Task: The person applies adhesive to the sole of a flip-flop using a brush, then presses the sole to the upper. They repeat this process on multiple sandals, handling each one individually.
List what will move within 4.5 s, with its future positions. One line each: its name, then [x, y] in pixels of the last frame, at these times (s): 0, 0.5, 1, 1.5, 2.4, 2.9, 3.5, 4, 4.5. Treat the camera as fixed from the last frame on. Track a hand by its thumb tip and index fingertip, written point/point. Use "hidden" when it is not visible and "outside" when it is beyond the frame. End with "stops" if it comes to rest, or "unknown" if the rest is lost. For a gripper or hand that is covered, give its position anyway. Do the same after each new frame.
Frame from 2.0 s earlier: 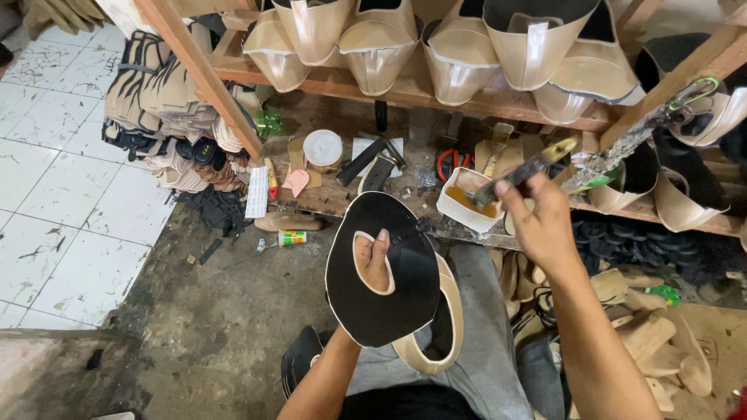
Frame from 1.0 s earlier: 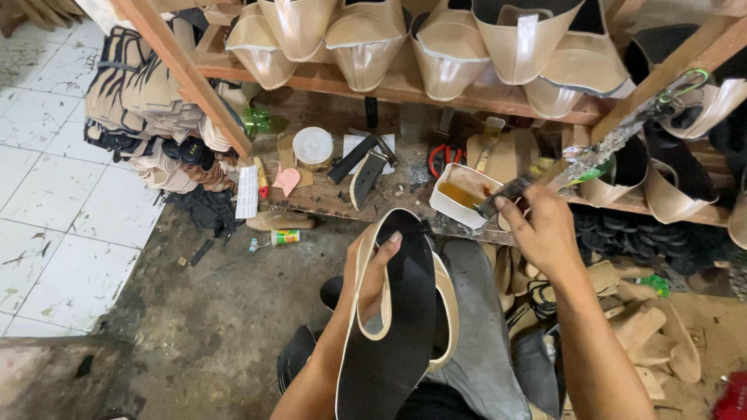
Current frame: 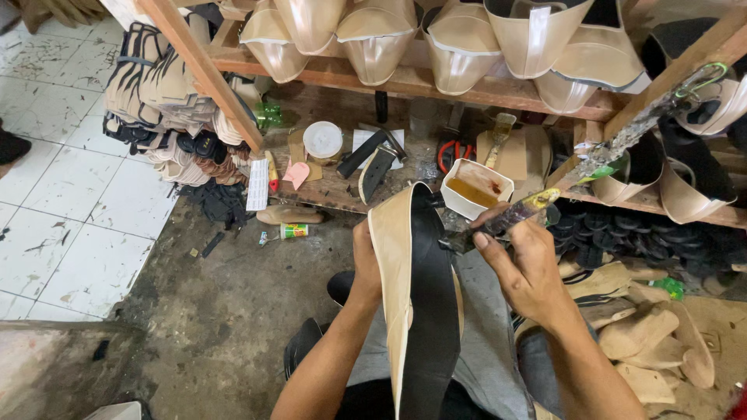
glue brush: [504, 219] [495, 210] [501, 215] [495, 228] [480, 179] [526, 179] [508, 202] [519, 208] [523, 200]
beige shoe upper with black lining: [417, 297] [427, 301] [422, 295] [408, 258] [410, 266] [410, 260] [407, 258] [401, 256] [398, 255]
left hand: [410, 231]/[409, 220] [421, 236]/[422, 218] [415, 232]/[418, 225] [371, 205]/[348, 184] [424, 267]/[427, 253] [429, 261]/[432, 232] [425, 257]/[430, 227] [424, 253]/[426, 225] [421, 251]/[425, 225]
right hand: [480, 237]/[479, 227] [474, 222]/[476, 211] [475, 221]/[476, 208] [474, 247]/[478, 211] [472, 192]/[486, 186] [503, 193]/[508, 188] [478, 216]/[480, 208] [494, 215]/[494, 207] [492, 214]/[492, 204]

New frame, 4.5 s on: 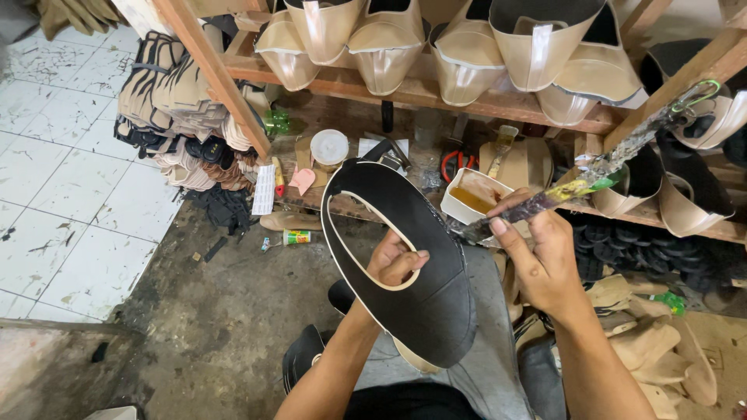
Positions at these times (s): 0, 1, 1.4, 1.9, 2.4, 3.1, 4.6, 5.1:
glue brush: [525, 209] [523, 214] [519, 214] [515, 239] [484, 189] [532, 192] [512, 182] [481, 190]
beige shoe upper with black lining: [400, 261] [396, 263] [407, 272] [375, 248] [361, 279] [375, 289] [377, 296] [374, 299]
left hand: [424, 258]/[428, 233] [420, 258]/[423, 235] [432, 263]/[438, 237] [399, 238]/[398, 218] [399, 268]/[392, 278] [407, 264]/[405, 279] [402, 257]/[410, 267] [402, 273]/[409, 273]
right hand: [495, 222]/[495, 212] [493, 229]/[493, 219] [493, 227]/[495, 217] [485, 251]/[483, 238] [476, 199]/[490, 195] [512, 206]/[517, 201] [494, 194]/[495, 188] [475, 202]/[488, 192]

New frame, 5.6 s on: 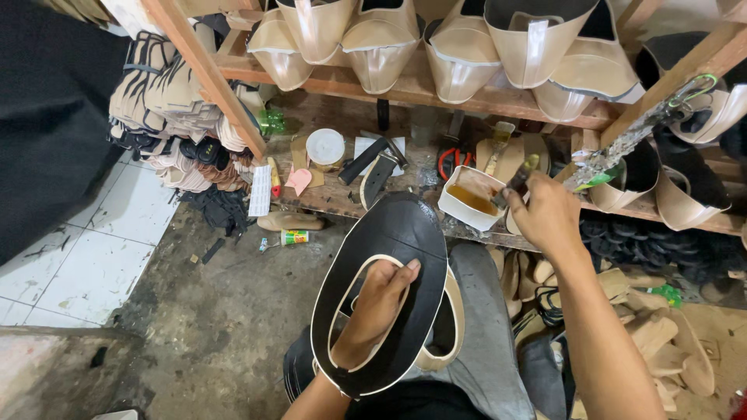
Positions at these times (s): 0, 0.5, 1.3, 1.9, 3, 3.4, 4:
glue brush: [517, 181] [520, 191] [543, 214] [532, 221] [481, 186] [500, 182] [527, 224]
beige shoe upper with black lining: [381, 294] [390, 291] [397, 300] [391, 296] [378, 287] [380, 284] [396, 275]
left hand: [413, 264]/[422, 275] [426, 262]/[423, 289] [436, 265]/[438, 291] [426, 257]/[426, 288] [421, 280]/[430, 273] [416, 272]/[424, 264] [432, 262]/[433, 265]
right hand: [505, 195]/[519, 190] [508, 199]/[523, 199] [510, 219]/[513, 207] [503, 233]/[501, 221] [472, 198]/[487, 192] [490, 195]/[506, 190] [498, 232]/[497, 219]

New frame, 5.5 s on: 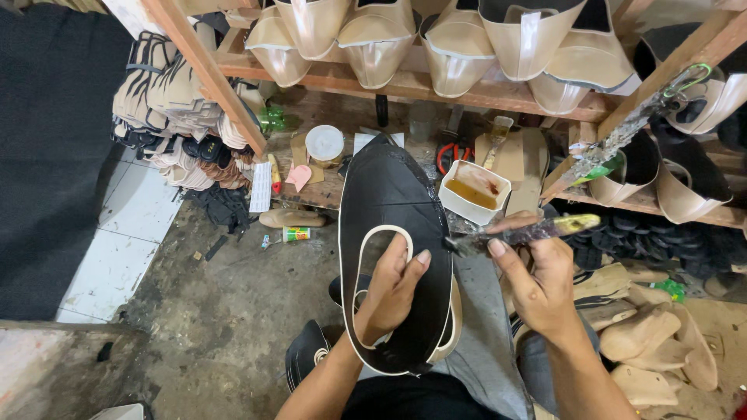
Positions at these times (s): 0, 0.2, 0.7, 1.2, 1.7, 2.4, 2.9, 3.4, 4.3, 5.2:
glue brush: [525, 233] [512, 239] [514, 239] [490, 281] [538, 207] [506, 213] [443, 227] [529, 230] [546, 305] [554, 296]
beige shoe upper with black lining: [394, 257] [400, 247] [393, 243] [398, 228] [397, 256] [372, 284] [398, 301] [363, 277] [469, 228] outside
left hand: [427, 254]/[431, 243] [421, 250]/[421, 217] [420, 242]/[418, 221] [406, 223]/[395, 229] [434, 276]/[442, 240] [423, 270]/[436, 283] [444, 312]/[451, 322] [411, 267]/[425, 279] [433, 225]/[436, 206] [390, 13]/[427, 6]
right hand: [494, 246]/[490, 234] [487, 253]/[486, 244] [486, 250]/[483, 239] [474, 295]/[472, 286] [504, 216]/[504, 208] [487, 224]/[486, 213] [446, 241]/[434, 227] [499, 242]/[493, 232] [465, 322]/[569, 284] [507, 302]/[583, 282]

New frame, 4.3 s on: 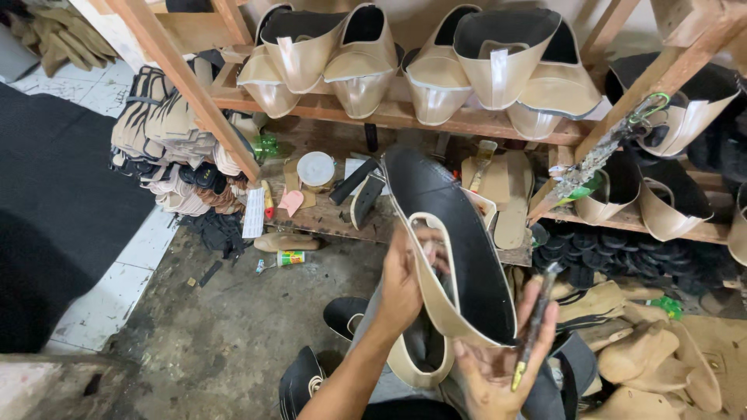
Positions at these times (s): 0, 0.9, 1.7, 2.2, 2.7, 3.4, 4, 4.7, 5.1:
glue brush: [533, 327] [544, 317] [494, 301] [588, 282] [510, 268] [533, 215] [480, 191] [491, 206] [498, 209]
beige shoe upper with black lining: [453, 251] [406, 33] [399, 51] stops
beige shoe upper with black lining: [418, 348] [418, 348] [421, 338] [456, 333] [338, 327] [347, 326] [326, 327] [366, 317] [368, 314]
left hand: [420, 248]/[424, 229] [374, 49]/[409, 41] [397, 318]/[391, 298] [420, 278]/[432, 261] [414, 280]/[421, 270] [387, 287]/[384, 308] [372, 300]/[376, 317] [393, 300]/[399, 310] [395, 296]/[406, 299]
right hand: [454, 345]/[555, 304] [497, 324]/[571, 301] [461, 312]/[512, 280] [520, 298]/[603, 261] [463, 296]/[523, 239] [527, 216]/[517, 208] [472, 204]/[482, 196] [484, 218]/[490, 206] [492, 218]/[508, 212]

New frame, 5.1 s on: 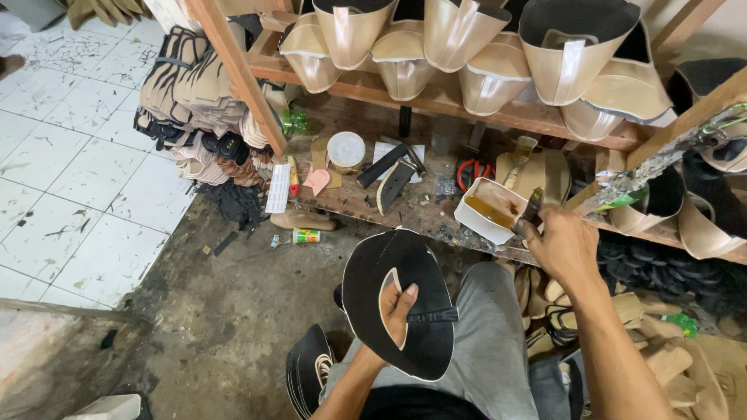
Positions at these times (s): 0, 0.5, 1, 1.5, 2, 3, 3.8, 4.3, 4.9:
glue brush: [530, 210] [545, 205] [594, 212] [574, 236] [544, 240] [529, 258] [511, 258] [518, 252] [536, 254]
beige shoe upper with black lining: [398, 304] [402, 283] [394, 228] [388, 218] [410, 220] [436, 294] [423, 299] [407, 318] [421, 311]
left hand: [415, 288]/[425, 291] [415, 282]/[421, 289] [426, 257]/[440, 257] [432, 250]/[450, 243] [434, 250]/[450, 246] [431, 241]/[432, 251] [433, 246]/[432, 225] [429, 237]/[439, 222] [427, 237]/[436, 225]
right hand: [523, 218]/[540, 214] [529, 216]/[548, 218] [554, 222]/[554, 207] [529, 235]/[533, 222] [512, 246]/[511, 233] [503, 262]/[502, 253] [496, 262]/[498, 250] [499, 255]/[501, 246] [505, 253]/[508, 239]

